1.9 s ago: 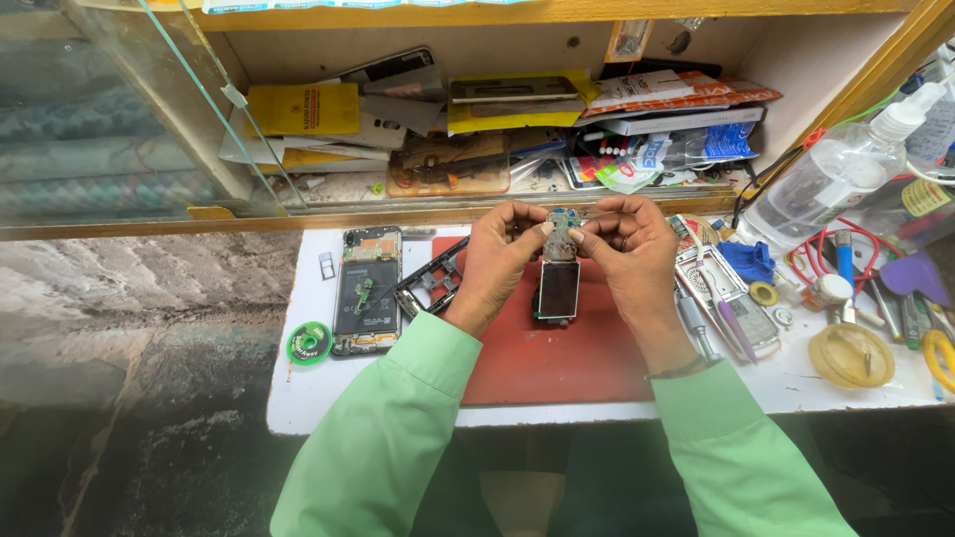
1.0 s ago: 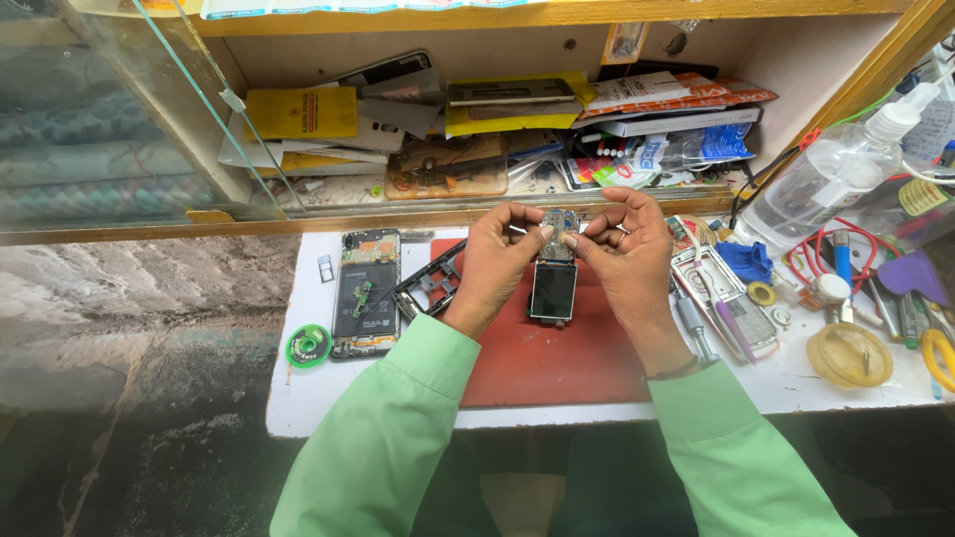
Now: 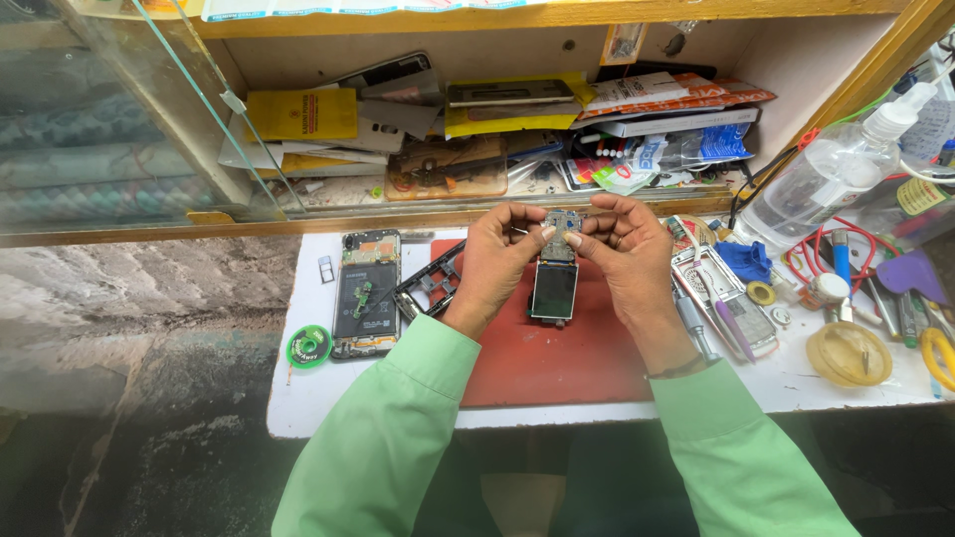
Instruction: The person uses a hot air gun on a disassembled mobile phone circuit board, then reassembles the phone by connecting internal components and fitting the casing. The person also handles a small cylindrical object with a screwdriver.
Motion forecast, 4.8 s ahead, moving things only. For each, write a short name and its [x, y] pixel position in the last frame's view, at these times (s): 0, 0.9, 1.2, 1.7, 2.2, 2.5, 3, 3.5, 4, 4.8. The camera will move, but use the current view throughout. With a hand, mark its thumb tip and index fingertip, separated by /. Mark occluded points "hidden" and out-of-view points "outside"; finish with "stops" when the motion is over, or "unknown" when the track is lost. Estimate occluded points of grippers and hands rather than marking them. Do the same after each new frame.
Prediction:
phone circuit board with screen: [557, 265] [557, 265] [558, 266] [560, 265] [566, 269] [567, 269] [569, 269] [541, 328] [543, 333] [534, 333]
left hand: [550, 231]/[543, 216] [552, 231]/[545, 217] [554, 232]/[547, 218] [563, 244]/[562, 230] [570, 249]/[566, 235] [569, 249]/[569, 235] [565, 249]/[568, 238] [550, 309]/[562, 304] [550, 302]/[561, 289] [517, 366]/[508, 309]
right hand: [573, 239]/[592, 199] [574, 238]/[581, 209] [574, 239]/[580, 208] [576, 237]/[578, 212] [578, 228]/[586, 217] [584, 229]/[590, 219] [592, 229]/[599, 214] [642, 199]/[626, 201] [624, 205]/[621, 207] [550, 389]/[563, 319]

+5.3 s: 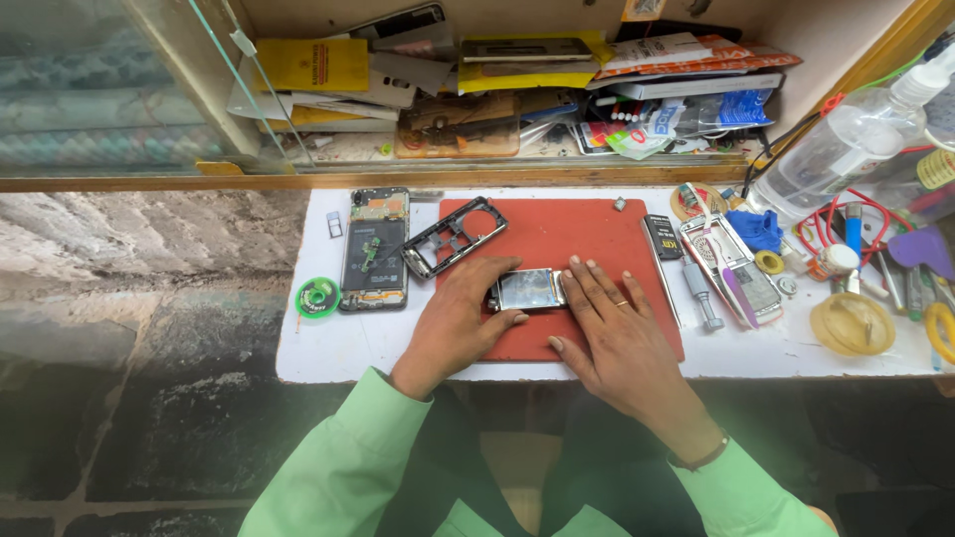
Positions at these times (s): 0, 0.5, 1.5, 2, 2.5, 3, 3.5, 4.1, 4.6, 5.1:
phone circuit board with screen: [543, 288] [544, 288] [542, 292] [536, 290] [533, 285] [561, 273] [512, 277] [515, 274] [502, 285] [504, 294]
black phone housing frame: [455, 236] [455, 236] [464, 223] [440, 269] [450, 269] [450, 271] [481, 274] [486, 277] [483, 284] [487, 292]
left hand: [521, 318]/[514, 262] [523, 319]/[512, 259] [480, 255]/[444, 194] [457, 248]/[438, 235] [396, 233]/[433, 214] [422, 236]/[431, 239] [465, 265]/[454, 212] [477, 278]/[470, 219] [459, 265]/[460, 235] [471, 282]/[469, 248]
right hand: [554, 339]/[568, 272] [553, 340]/[572, 269] [565, 341]/[582, 276] [546, 335]/[543, 293] [529, 310]/[523, 268] [557, 281]/[558, 247] [503, 291]/[514, 252] [493, 292]/[505, 249] [478, 301]/[494, 262] [483, 311]/[503, 278]

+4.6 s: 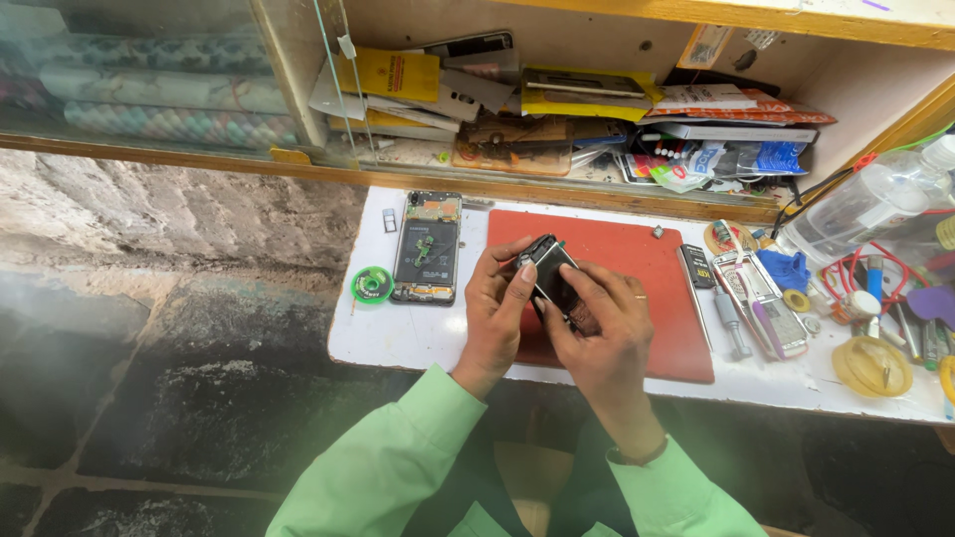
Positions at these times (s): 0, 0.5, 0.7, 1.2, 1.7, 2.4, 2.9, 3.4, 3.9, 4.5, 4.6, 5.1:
phone circuit board with screen: [566, 292] [570, 299] [572, 301] [587, 309] [587, 309] [582, 312] [580, 311] [575, 307] [575, 293] [564, 295] [556, 292] [572, 284]
black phone housing frame: [551, 288] [558, 295] [561, 297] [579, 303] [581, 305] [576, 306] [574, 306] [569, 303] [565, 293] [563, 294] [556, 291] [570, 281]
left hand: [529, 268]/[530, 241] [546, 283]/[545, 253] [550, 288]/[549, 255] [561, 300]/[568, 261] [557, 297]/[556, 264] [553, 296]/[550, 269] [555, 296]/[552, 269] [554, 294]/[548, 264] [550, 294]/[555, 248] [546, 282]/[526, 254] [538, 277]/[519, 252] [536, 276]/[508, 240]
right hand: [546, 303]/[568, 268] [550, 313]/[577, 283] [552, 318]/[584, 287] [563, 322]/[600, 295] [560, 319]/[594, 295] [558, 325]/[589, 295] [561, 327]/[588, 292] [558, 323]/[582, 286] [561, 315]/[583, 273] [546, 324]/[559, 278] [545, 327]/[560, 280] [604, 298]/[615, 271]

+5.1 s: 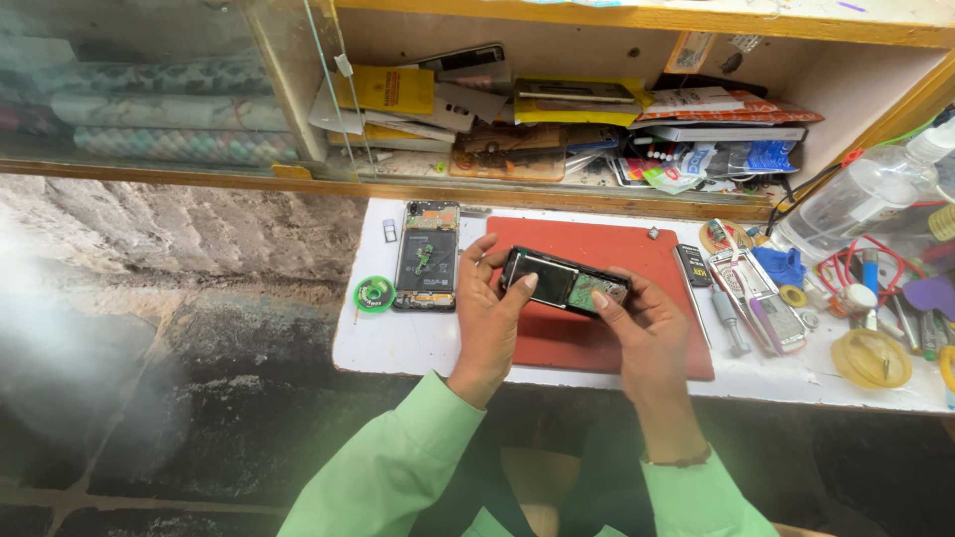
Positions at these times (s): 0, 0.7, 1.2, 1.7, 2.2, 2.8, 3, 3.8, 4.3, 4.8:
phone circuit board with screen: [569, 286] [581, 298] [582, 300] [576, 298] [573, 287] [608, 262] [605, 255] [595, 251] [597, 258] [594, 264]
black phone housing frame: [566, 283] [583, 292] [581, 294] [573, 295] [571, 286] [609, 259] [605, 252] [595, 250] [597, 259] [594, 265]
left hand: [532, 279]/[503, 245] [557, 298]/[547, 276] [557, 298]/[549, 273] [555, 295]/[545, 272] [551, 286]/[541, 267] [608, 243]/[603, 219] [610, 225]/[610, 209] [589, 217]/[589, 206] [586, 218]/[582, 209] [584, 222]/[580, 216]
right hand: [600, 299]/[610, 272] [609, 308]/[615, 284] [606, 303]/[601, 283] [615, 299]/[607, 278] [619, 292]/[613, 267] [620, 241]/[618, 213] [628, 228]/[629, 208] [612, 242]/[625, 212] [625, 220]/[629, 206] [623, 222]/[626, 210]

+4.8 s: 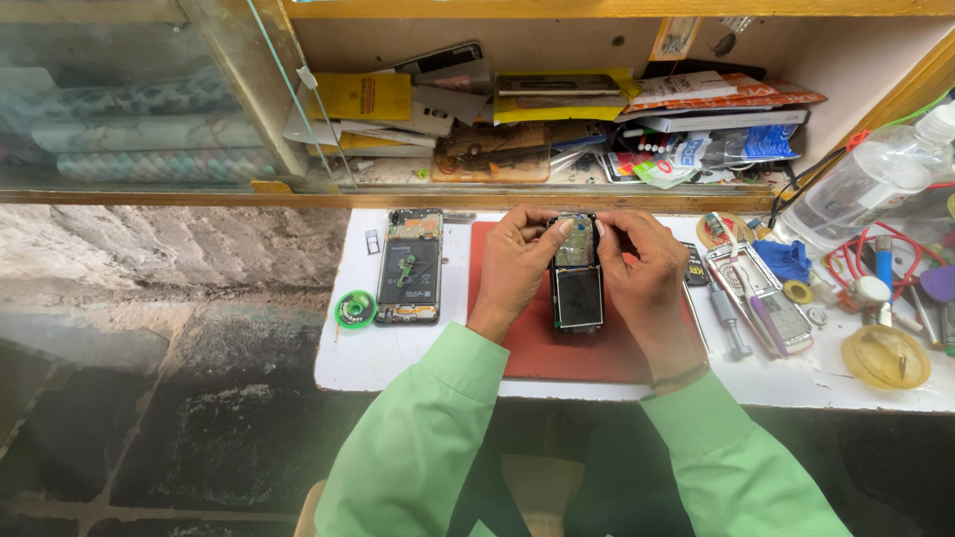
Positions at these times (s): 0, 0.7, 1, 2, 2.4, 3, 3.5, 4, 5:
phone circuit board with screen: [576, 270] [574, 274] [575, 273] [575, 274] [576, 274] [576, 273] [575, 272] [575, 256] [590, 248]
black phone housing frame: [576, 272] [574, 277] [575, 276] [575, 277] [576, 277] [576, 276] [575, 275] [576, 256] [590, 245]
right hand: [602, 226]/[604, 213] [598, 226]/[599, 216] [599, 229]/[596, 217] [597, 224]/[602, 218] [603, 224]/[603, 214] [600, 221]/[595, 216] [607, 221]/[592, 214] [589, 245]/[587, 218] [616, 258]/[627, 226]

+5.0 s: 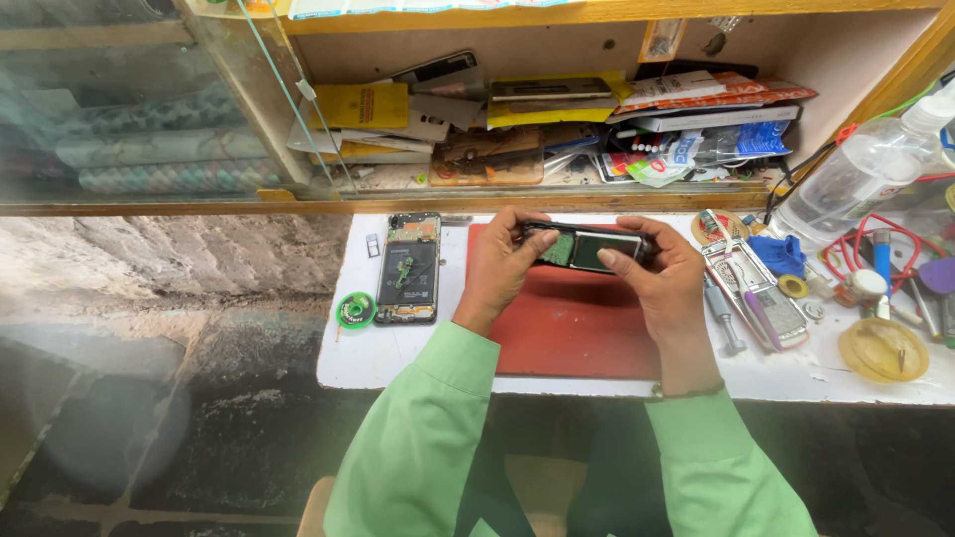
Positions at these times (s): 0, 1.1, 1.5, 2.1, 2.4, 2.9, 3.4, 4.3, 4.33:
phone circuit board with screen: [582, 248] [576, 238] [579, 244] [582, 242] [574, 246] [546, 275] stops
black phone housing frame: [582, 245] [577, 238] [580, 244] [582, 242] [574, 246] [546, 277] stops
purple and white toothbrush: [748, 294] [748, 294] [748, 294] [748, 294] [748, 294] [756, 301] [823, 314] [849, 450] [849, 450]
left hand: [551, 234]/[546, 222] [576, 267]/[552, 204] [580, 267]/[553, 225] [579, 258]/[573, 235] [579, 263]/[579, 241] [540, 254]/[554, 242] [510, 249]/[552, 250] stops
right hand: [607, 257]/[617, 225] [628, 252]/[631, 214] [618, 249]/[634, 210] [604, 255]/[614, 228] [592, 257]/[601, 222] [749, 300]/[760, 287] [808, 289]/[816, 272] [729, 323]/[770, 292] [727, 322]/[769, 291]

